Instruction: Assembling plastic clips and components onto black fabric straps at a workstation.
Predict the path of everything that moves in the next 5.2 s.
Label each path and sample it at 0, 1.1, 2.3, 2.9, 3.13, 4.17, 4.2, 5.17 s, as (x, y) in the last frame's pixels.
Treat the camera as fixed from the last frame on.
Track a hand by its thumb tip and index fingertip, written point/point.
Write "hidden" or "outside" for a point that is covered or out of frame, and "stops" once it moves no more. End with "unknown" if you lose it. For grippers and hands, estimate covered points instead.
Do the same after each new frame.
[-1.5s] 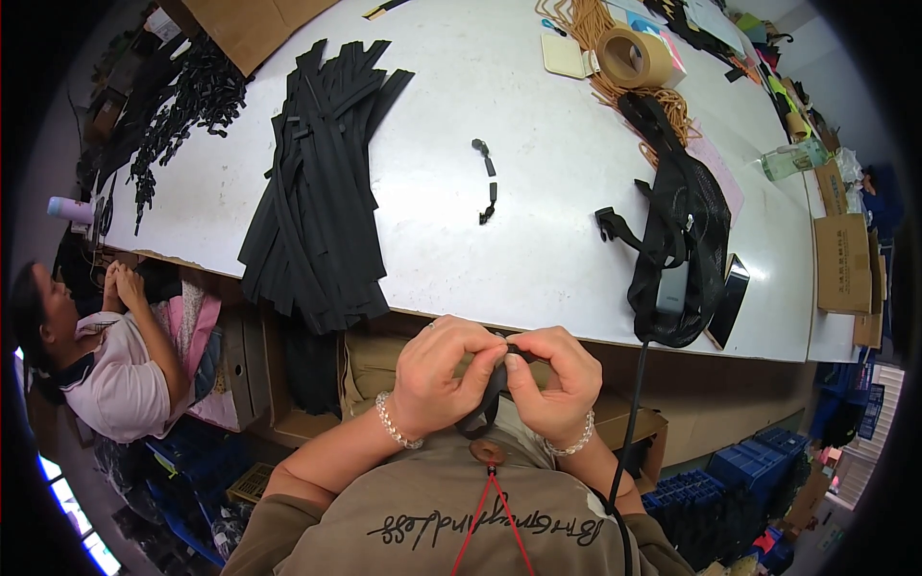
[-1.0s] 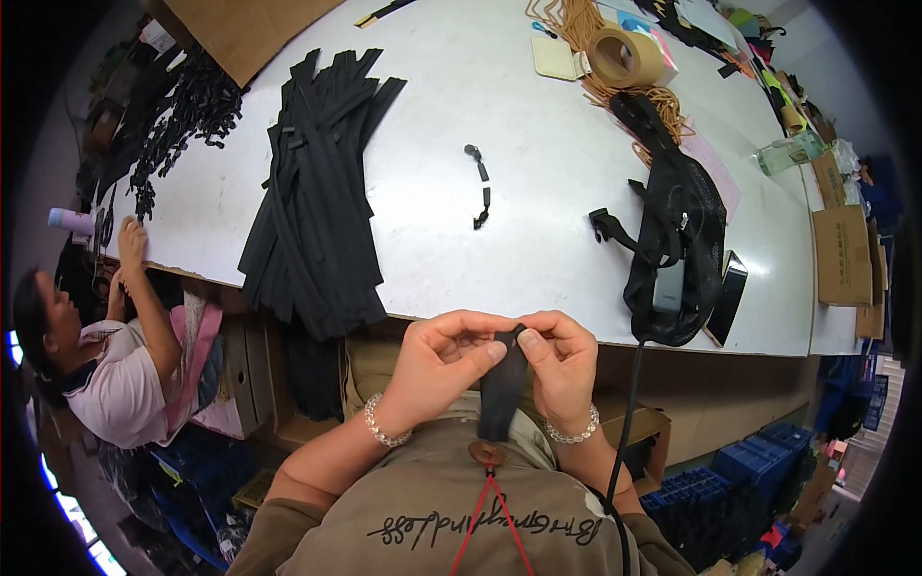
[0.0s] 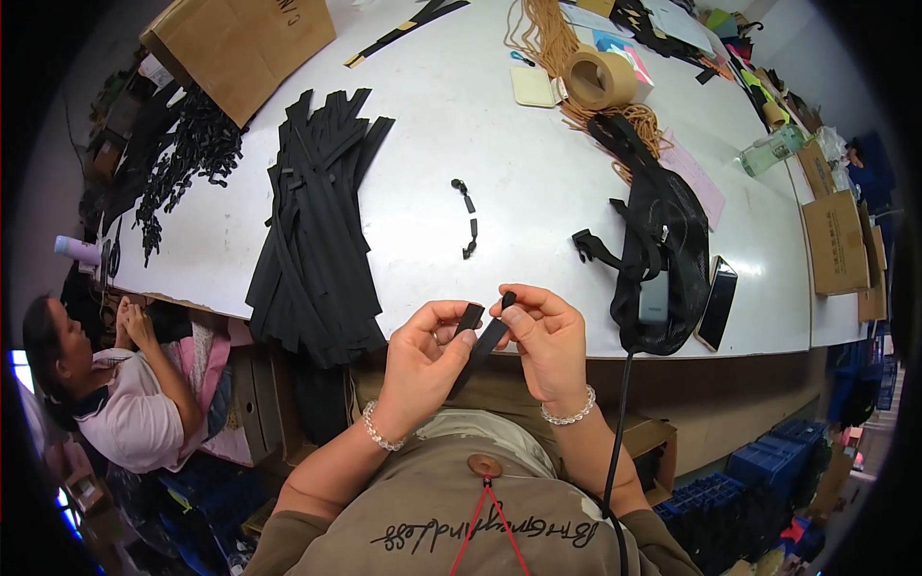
black zipper tape strip: (475, 353) (472, 369) (457, 255) (445, 329) (449, 339) (471, 347) (468, 348) (467, 363)
black zipper slider with pull tab: (509, 300) (502, 318) (512, 230) (498, 231) stops
black zipper slider with pull tab: (471, 239) (471, 239) (478, 238) (489, 293) (499, 305) (498, 332) (498, 331) (498, 345)
left hand: (472, 336)/(476, 309) (473, 350)/(475, 327) (471, 259)/(458, 245) (489, 302)/(482, 291) (494, 316)/(488, 299) (481, 337)/(480, 332) (480, 337)/(479, 333) (483, 356)/(478, 355)
right hand: (510, 312)/(502, 291) (508, 332)/(506, 313) (516, 239)/(518, 224) (497, 307)/(487, 290) (505, 315)/(494, 297) (508, 343)/(502, 317) (506, 343)/(499, 318) (511, 344)/(496, 329)

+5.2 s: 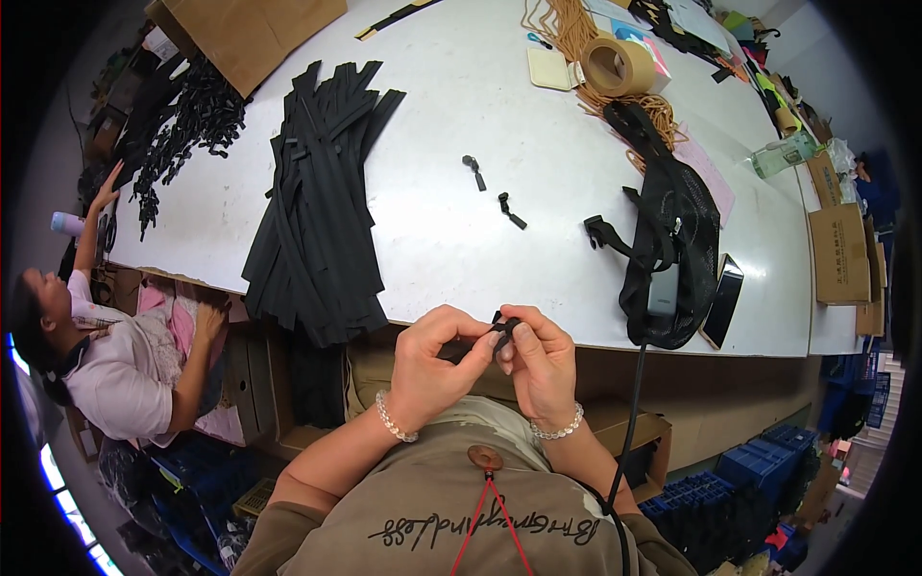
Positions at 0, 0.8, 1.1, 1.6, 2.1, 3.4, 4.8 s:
black zipper tape strip: (473, 346) (474, 350) (473, 352) (473, 355) (472, 359) (469, 349) (490, 353)
black zipper slider with pull tab: (507, 328) (513, 330) (511, 330) (510, 331) (508, 336) (503, 349) (530, 318)
left hand: (490, 339)/(485, 338) (488, 340)/(486, 338) (493, 341)/(486, 340) (487, 344)/(487, 340) (487, 344)/(485, 342) (494, 340)/(487, 339) (489, 323)/(493, 320)
right hand: (519, 327)/(504, 312) (521, 331)/(507, 315) (521, 331)/(507, 315) (519, 332)/(507, 317) (521, 330)/(509, 317) (513, 336)/(500, 318) (539, 314)/(528, 302)

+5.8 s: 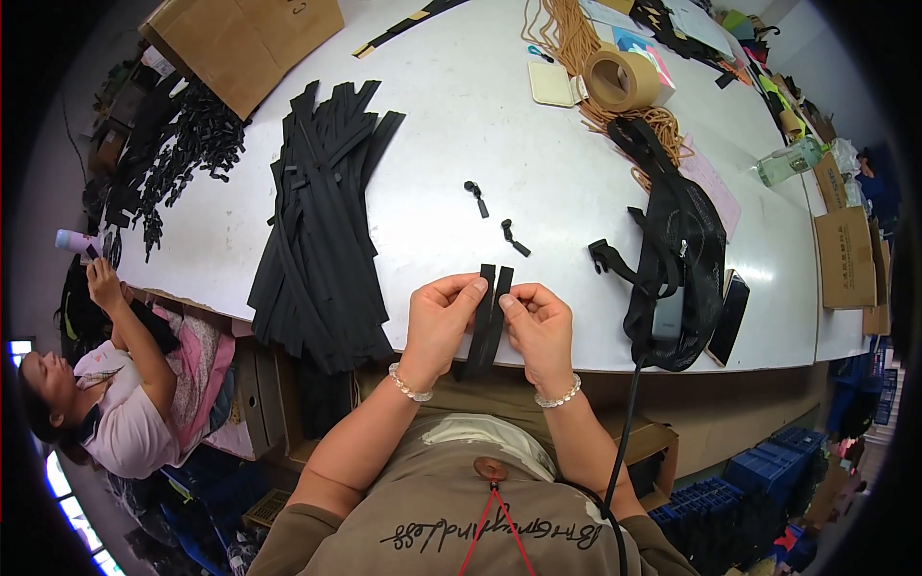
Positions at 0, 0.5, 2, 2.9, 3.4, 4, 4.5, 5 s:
black zipper tape strip: (487, 324) (506, 331) (482, 367) (483, 359) (497, 371) (490, 380) (498, 377) (496, 386)
black zipper slider with pull tab: (539, 326) (542, 314) (524, 342) (518, 347) (527, 348) hidden hidden hidden
left hand: (482, 283)/(489, 282) (496, 325)/(491, 320) (509, 357)/(504, 350) (506, 355)/(505, 350) (500, 338)/(503, 339) (496, 358)/(500, 356) (501, 360)/(506, 352) (499, 379)/(502, 373)
right hand: (506, 301)/(506, 300) (555, 313)/(548, 298) (535, 347)/(536, 332) (524, 356)/(525, 339) (557, 341)/(555, 317) (510, 366)/(516, 344) (517, 357)/(523, 340) (511, 381)/(520, 364)

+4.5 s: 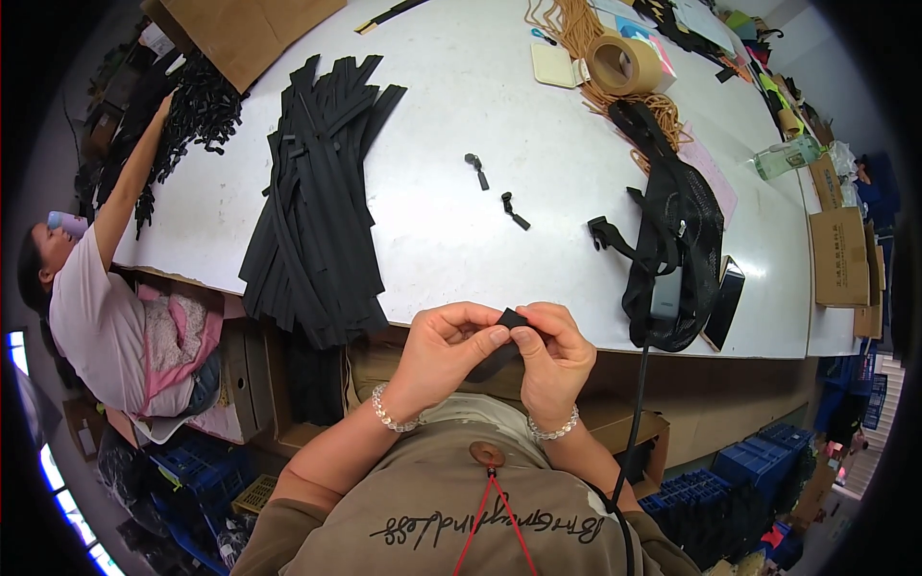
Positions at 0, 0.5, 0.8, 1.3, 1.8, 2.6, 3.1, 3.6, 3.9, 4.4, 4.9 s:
black zipper tape strip: (497, 350) (496, 358) (500, 359) (488, 348) (490, 358) (483, 360) (481, 363) (477, 371) (473, 376) (474, 381) (479, 376)
black zipper slider with pull tab: hidden hidden hidden (526, 323) (496, 322) (483, 319) (480, 319) (477, 326) (483, 339) (490, 350) (496, 349)
left hand: (501, 332)/(505, 324) (499, 351)/(501, 346) (502, 350)/(505, 340) (482, 319)/(491, 316) (487, 331)/(505, 303) (478, 324)/(485, 318) (473, 330)/(488, 313) (468, 326)/(487, 321) (479, 338)/(494, 331) (484, 345)/(498, 339) (486, 351)/(501, 338)
right hand: (517, 329)/(524, 312) (511, 353)/(520, 335) (511, 350)/(523, 335) (515, 351)/(551, 303) (533, 295)/(543, 272) (507, 331)/(509, 340) (513, 338)/(512, 344) (508, 342)/(506, 358) (498, 354)/(499, 372) (498, 358)/(504, 377) (505, 356)/(496, 363)

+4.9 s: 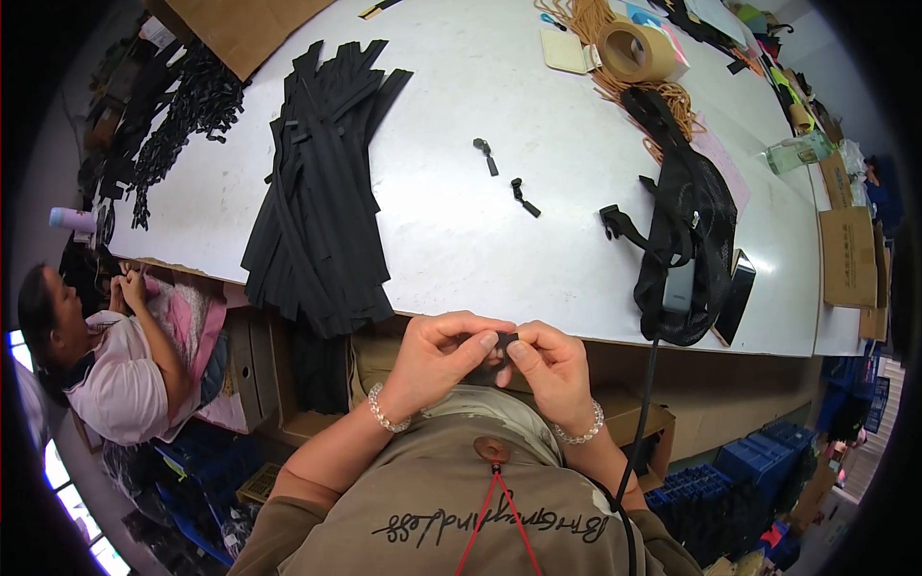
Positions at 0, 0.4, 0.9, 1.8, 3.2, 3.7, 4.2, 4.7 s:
black zipper tape strip: (487, 367) (496, 356) (507, 369) (492, 360) (495, 364) (496, 362) (489, 351) (489, 357)
left hand: (494, 342)/(510, 329) (496, 361)/(505, 335) (499, 368)/(507, 354) (488, 344)/(489, 342) (498, 365)/(494, 358) (499, 363)/(497, 357) (482, 339)/(487, 344) (483, 338)/(487, 339)
right hand: (514, 347)/(504, 354) (519, 357)/(514, 355) (522, 366)/(524, 365) (507, 348)/(507, 342) (510, 362)/(509, 343) (514, 358)/(510, 343) (507, 347)/(503, 341) (507, 345)/(506, 342)

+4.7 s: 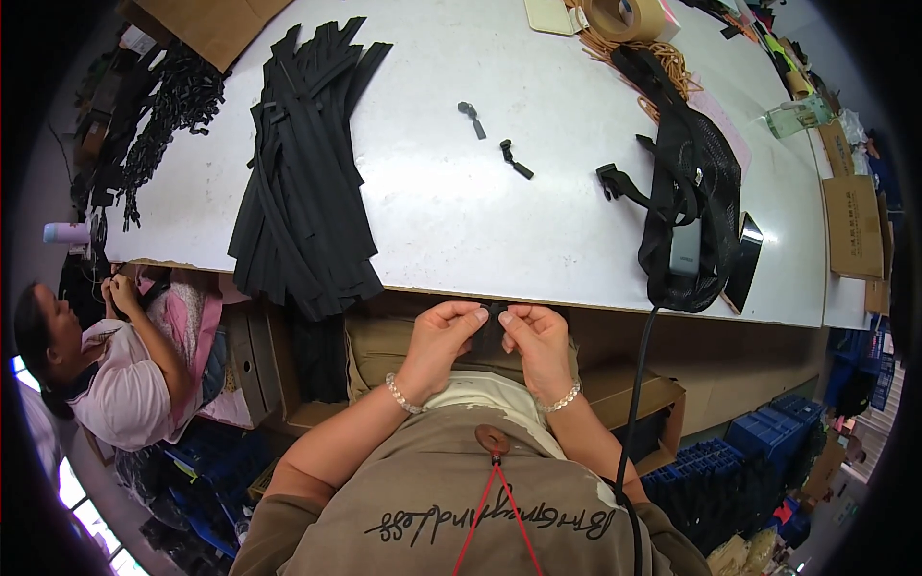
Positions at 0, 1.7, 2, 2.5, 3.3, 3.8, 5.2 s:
left hand: (481, 312)/(485, 313) (486, 316)/(490, 315) (481, 311)/(486, 312) (482, 317)/(486, 314) (483, 331)/(484, 323) (487, 327)/(493, 307) (489, 263)/(483, 283)
right hand: (506, 318)/(506, 315) (508, 316)/(505, 313) (509, 312)/(507, 310) (508, 313)/(506, 312) (510, 333)/(509, 324) (518, 327)/(515, 319) (495, 314)/(481, 317)

